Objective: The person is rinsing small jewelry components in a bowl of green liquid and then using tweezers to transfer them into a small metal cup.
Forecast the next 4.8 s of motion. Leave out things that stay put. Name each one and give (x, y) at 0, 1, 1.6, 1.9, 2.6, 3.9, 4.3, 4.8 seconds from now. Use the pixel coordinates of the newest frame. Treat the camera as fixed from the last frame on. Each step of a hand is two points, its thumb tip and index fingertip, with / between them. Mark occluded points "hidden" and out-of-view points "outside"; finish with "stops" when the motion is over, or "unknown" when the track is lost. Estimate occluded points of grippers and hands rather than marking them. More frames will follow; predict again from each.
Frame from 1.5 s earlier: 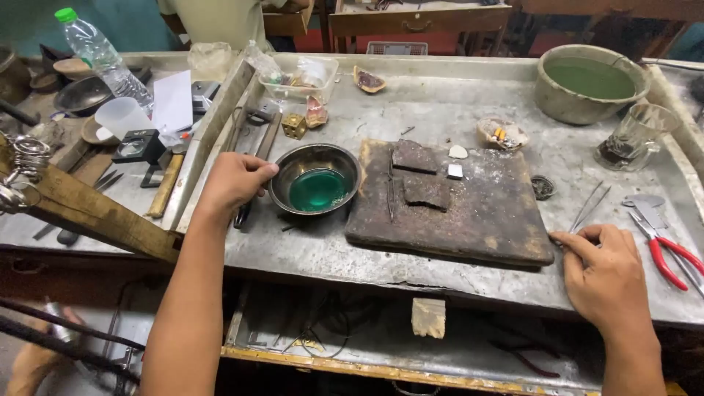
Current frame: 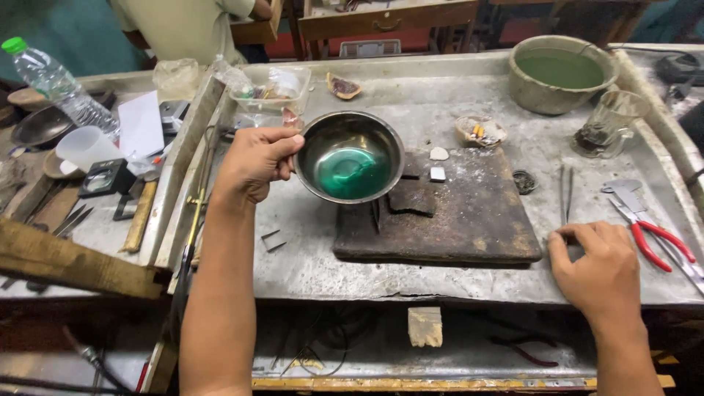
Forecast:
small steel bowl with green liquid: (349, 157) (394, 168) (399, 167) (398, 168) (398, 167) (404, 170) stops
long metal tweezers: (567, 204) (589, 209) (562, 202) (444, 182) (433, 181) (468, 178) stops
left hand: (302, 141)/(306, 133) (356, 140)/(361, 139) (362, 137)/(373, 133) (366, 135)/(373, 127) (365, 136)/(371, 128) (366, 138)/(370, 129) (368, 138)/(375, 131) (367, 139)/(376, 133)
right hand: (558, 237)/(562, 234) (608, 226)/(622, 235) (593, 207)/(593, 213) (450, 185)/(457, 183) (439, 178)/(446, 182) (483, 164)/(483, 168) (489, 166)/(492, 167) (490, 171)/(493, 174)

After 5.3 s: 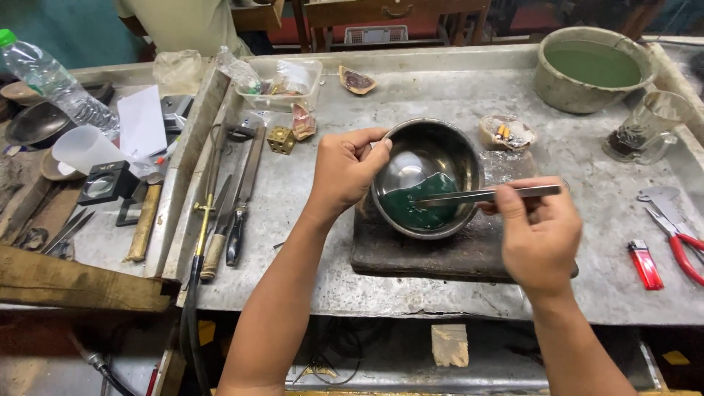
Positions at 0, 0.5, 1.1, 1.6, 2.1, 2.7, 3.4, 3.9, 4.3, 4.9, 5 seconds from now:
long metal tweezers: (487, 196) (505, 193) (478, 199) (513, 189) (512, 197) (511, 203) stops
right hand: (500, 189)/(506, 188) (534, 184)/(531, 186) (473, 193)/(486, 195) (510, 178)/(526, 181) (511, 190)/(526, 189) (511, 197)/(523, 197) stops

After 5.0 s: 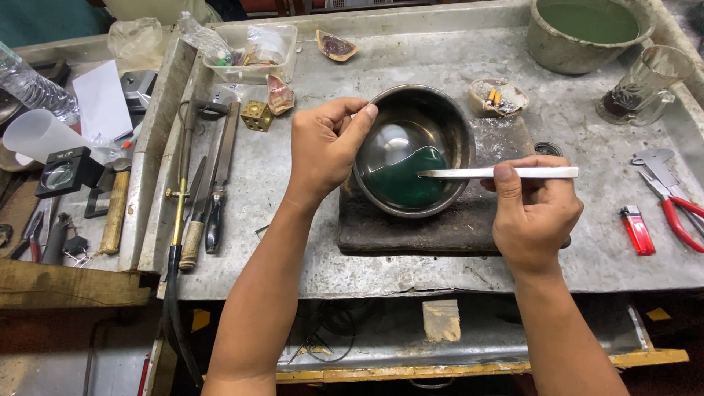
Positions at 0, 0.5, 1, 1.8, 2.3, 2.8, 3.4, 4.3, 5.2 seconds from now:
long metal tweezers: (497, 173) (497, 173) (498, 173) (492, 178) (487, 181) (492, 178) (498, 177) (639, 200) (494, 186)
right hand: (502, 163)/(514, 166) (502, 163)/(515, 167) (498, 165)/(516, 168) (492, 168)/(508, 172) (490, 172)/(501, 175) (494, 165)/(508, 176) (503, 165)/(510, 177) (674, 208)/(669, 207) (492, 181)/(501, 180)

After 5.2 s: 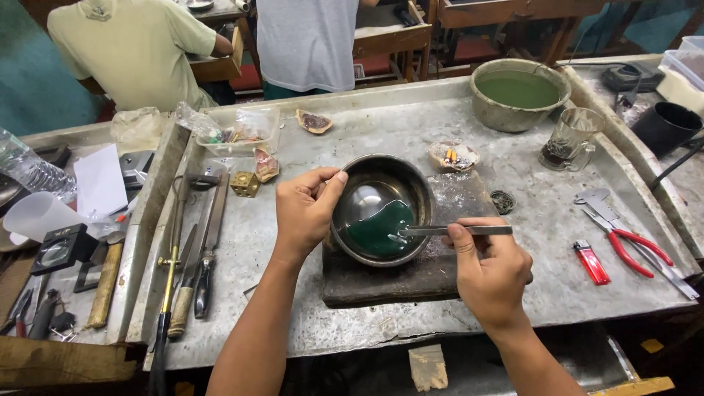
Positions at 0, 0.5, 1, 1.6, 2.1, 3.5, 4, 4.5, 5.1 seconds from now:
long metal tweezers: (458, 230) (438, 230) (440, 225) (427, 218) (416, 207) (449, 206) (438, 213) (428, 222) (412, 224)
right hand: (455, 226)/(463, 225) (451, 218)/(451, 226) (457, 213)/(456, 216) (426, 208)/(434, 210) (419, 194)/(425, 197) (437, 189)/(442, 192) (443, 193)/(447, 199) (448, 203)/(447, 211) (416, 211)/(420, 215)

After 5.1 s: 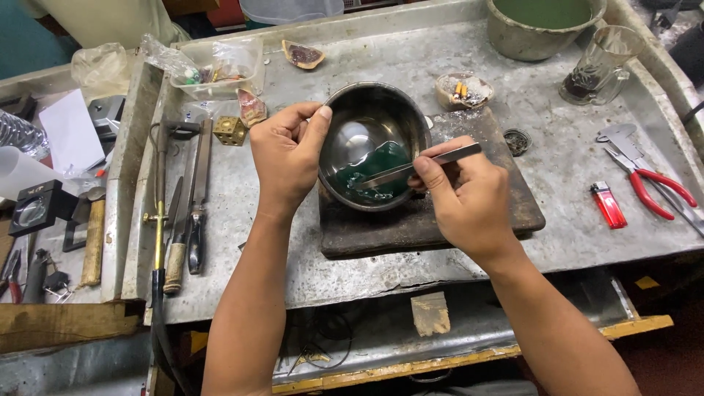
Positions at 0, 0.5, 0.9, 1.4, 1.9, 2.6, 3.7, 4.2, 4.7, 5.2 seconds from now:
small steel bowl with green liquid: (374, 146) (373, 147) (374, 148) (371, 149) (364, 153) (364, 156) (357, 153) (354, 154) (362, 152) (360, 150)
long metal tweezers: (419, 166) (454, 164) (457, 157) (553, 156) (576, 215) (564, 219) stops
steel mug with black handle: hidden hidden hidden (610, 132) (610, 132) (610, 132) (631, 190) (633, 190) (667, 185) (642, 199)
left hand: (325, 110)/(330, 109) (325, 110)/(329, 109) (326, 111)/(330, 108) (323, 112)/(324, 107) (315, 113)/(317, 111) (316, 116)/(318, 117) (312, 114)/(311, 112) (310, 116)/(309, 114) (315, 114)/(317, 118) (313, 114)/(313, 112)
right hand: (419, 154)/(423, 159) (459, 149)/(459, 155) (457, 147)/(459, 152) (547, 173)/(548, 165) (587, 251)/(561, 223) (632, 164)/(672, 141) (675, 204)/(683, 211) (668, 206)/(679, 206) (696, 213)/outside (700, 231)/(689, 224)

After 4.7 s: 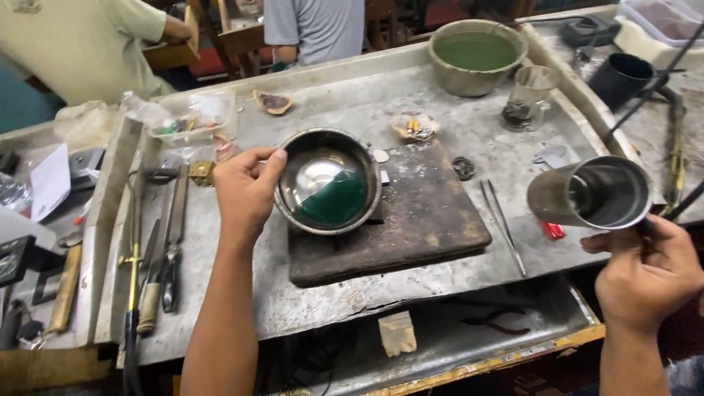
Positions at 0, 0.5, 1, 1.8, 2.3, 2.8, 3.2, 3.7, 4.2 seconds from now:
small steel bowl with green liquid: (327, 183) (325, 181) (328, 184) (326, 181) (317, 167) (361, 117) (399, 102) (413, 102) (421, 102)
long metal tweezers: (503, 227) (503, 227) (503, 227) (503, 227) (503, 227) (559, 192) (606, 108) (514, 65) (489, 107)
steel mug with black handle: (588, 195) (563, 207) (548, 90) (441, 177) (451, 187) stops
left hand: (281, 152)/(284, 155) (279, 152)/(280, 150) (282, 152)/(285, 156) (279, 153)/(285, 162) (264, 137)/(269, 140) (304, 73)/(312, 76) (346, 54)/(350, 64) (365, 54)/(370, 70) (375, 54)/(379, 70)
right hand: (622, 218)/(631, 218) (621, 232)/(610, 227) (602, 108)/(600, 111) (486, 193)/(487, 182) (518, 236)/(521, 230) (570, 197)/(584, 182) (693, 119)/(664, 116) (510, 63)/(510, 75) (501, 95)/(496, 109)

